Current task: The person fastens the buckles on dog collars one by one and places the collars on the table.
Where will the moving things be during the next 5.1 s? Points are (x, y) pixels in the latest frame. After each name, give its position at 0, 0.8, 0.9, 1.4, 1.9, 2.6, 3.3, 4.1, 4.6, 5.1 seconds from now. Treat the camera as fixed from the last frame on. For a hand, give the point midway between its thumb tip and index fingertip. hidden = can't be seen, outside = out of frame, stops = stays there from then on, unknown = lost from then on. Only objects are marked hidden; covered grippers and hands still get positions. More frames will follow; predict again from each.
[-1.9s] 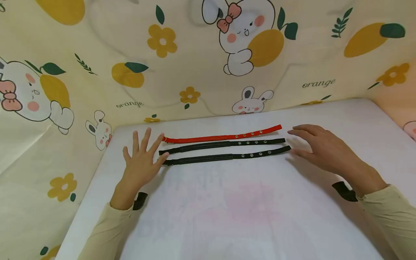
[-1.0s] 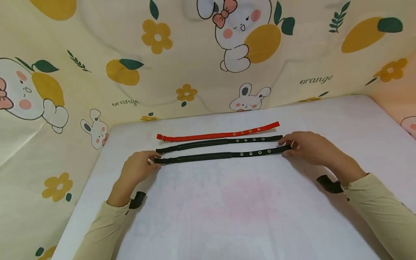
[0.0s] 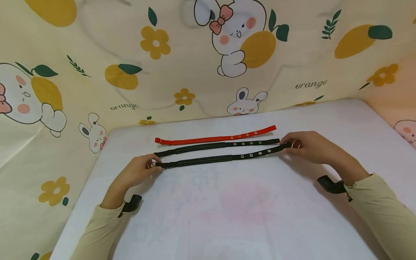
black dog collar with metal buckle: (222, 158) (221, 159) (221, 159) (221, 159) (223, 162) (226, 162) (228, 161) (233, 166) stops
left hand: (166, 166) (165, 156) (164, 155) (166, 150) (173, 139) (183, 136) (187, 130) (206, 136) (214, 138) (217, 140)
right hand: (287, 149) (280, 134) (277, 134) (278, 139) (276, 136) (274, 135) (265, 128) (250, 135) (245, 141) (240, 143)

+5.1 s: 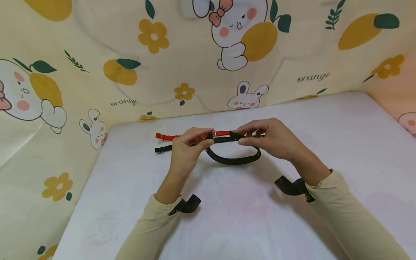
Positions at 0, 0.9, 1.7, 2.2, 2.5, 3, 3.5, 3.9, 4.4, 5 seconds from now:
left hand: (217, 135) (224, 139) (227, 141) (229, 142) (227, 140) (215, 134) (216, 134) (220, 136) (223, 139) (226, 142)
right hand: (241, 138) (236, 142) (235, 145) (237, 144) (237, 145) (238, 143) (241, 136) (241, 139) (238, 140) (236, 143)

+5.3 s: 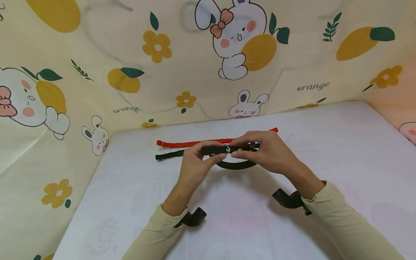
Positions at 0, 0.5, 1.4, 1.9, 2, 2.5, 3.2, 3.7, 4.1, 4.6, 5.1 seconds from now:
black dog collar with metal buckle: (235, 166) (235, 167) (232, 170) (232, 173) (232, 172) (231, 166) (231, 168) (231, 168) (231, 167) (232, 170) (230, 173)
left hand: (228, 149) (228, 150) (223, 149) (224, 149) (224, 148) (223, 147) (222, 147) (223, 146) (224, 147) (223, 146) (217, 143)

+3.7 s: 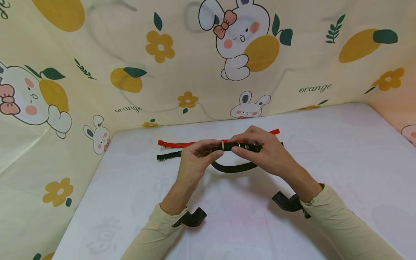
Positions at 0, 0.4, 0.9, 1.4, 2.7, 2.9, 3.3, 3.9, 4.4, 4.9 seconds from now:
left hand: (225, 147) (226, 147) (225, 147) (219, 143) (216, 140) (215, 139) (221, 144) (217, 142) (216, 140) (220, 143)

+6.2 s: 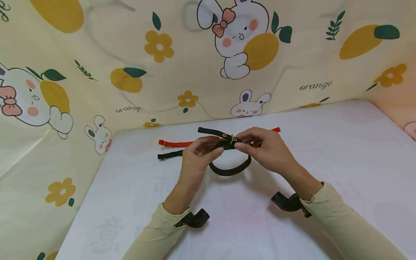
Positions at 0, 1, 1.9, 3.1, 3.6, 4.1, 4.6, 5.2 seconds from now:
right hand: (238, 143) (238, 142) (236, 142) (238, 143) (239, 145) (241, 144) (245, 137) (235, 139)

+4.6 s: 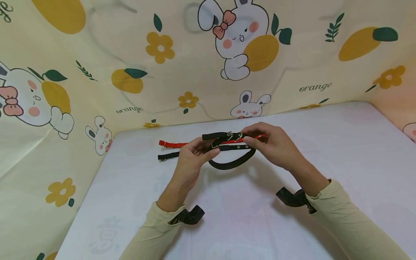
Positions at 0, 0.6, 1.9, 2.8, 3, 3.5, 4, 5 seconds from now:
left hand: (221, 145) (227, 147) (227, 147) (230, 149) (228, 148) (228, 148) (227, 146) (222, 144)
right hand: (245, 137) (235, 140) (234, 140) (232, 144) (233, 144) (233, 148) (232, 144) (239, 142)

